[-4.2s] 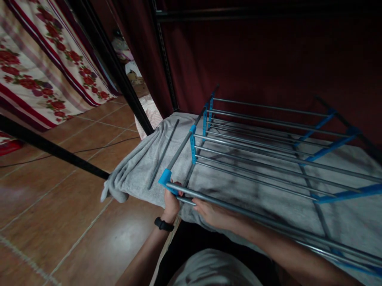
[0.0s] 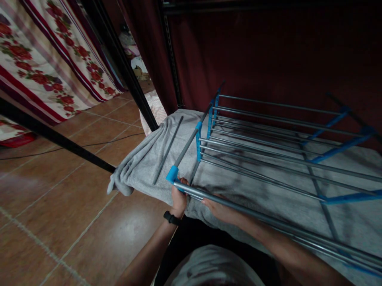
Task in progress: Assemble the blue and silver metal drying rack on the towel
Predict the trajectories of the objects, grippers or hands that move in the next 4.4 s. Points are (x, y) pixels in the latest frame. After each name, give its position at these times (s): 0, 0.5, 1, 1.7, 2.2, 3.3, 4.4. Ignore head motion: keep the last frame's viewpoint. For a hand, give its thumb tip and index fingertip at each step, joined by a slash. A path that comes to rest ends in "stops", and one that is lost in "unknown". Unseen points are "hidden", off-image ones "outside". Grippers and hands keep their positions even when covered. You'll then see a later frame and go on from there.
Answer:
blue and silver metal drying rack: (260, 165) (261, 166) (259, 161) (256, 153) stops
right hand: (203, 203)/(200, 206) (202, 202)/(198, 202) (213, 195)/(206, 191) (231, 174)/(222, 170) (230, 161)/(223, 152) (226, 144)/(224, 140) (226, 143)/(223, 140)

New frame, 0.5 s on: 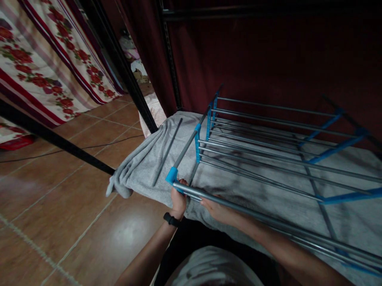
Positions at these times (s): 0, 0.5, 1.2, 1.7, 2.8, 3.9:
blue and silver metal drying rack: (258, 167) (257, 162) (254, 155) stops
right hand: (201, 203)/(197, 203) (212, 197)/(205, 193) (229, 176)/(221, 171) (228, 162)/(221, 154) (224, 146)/(222, 142) (224, 144)/(222, 142)

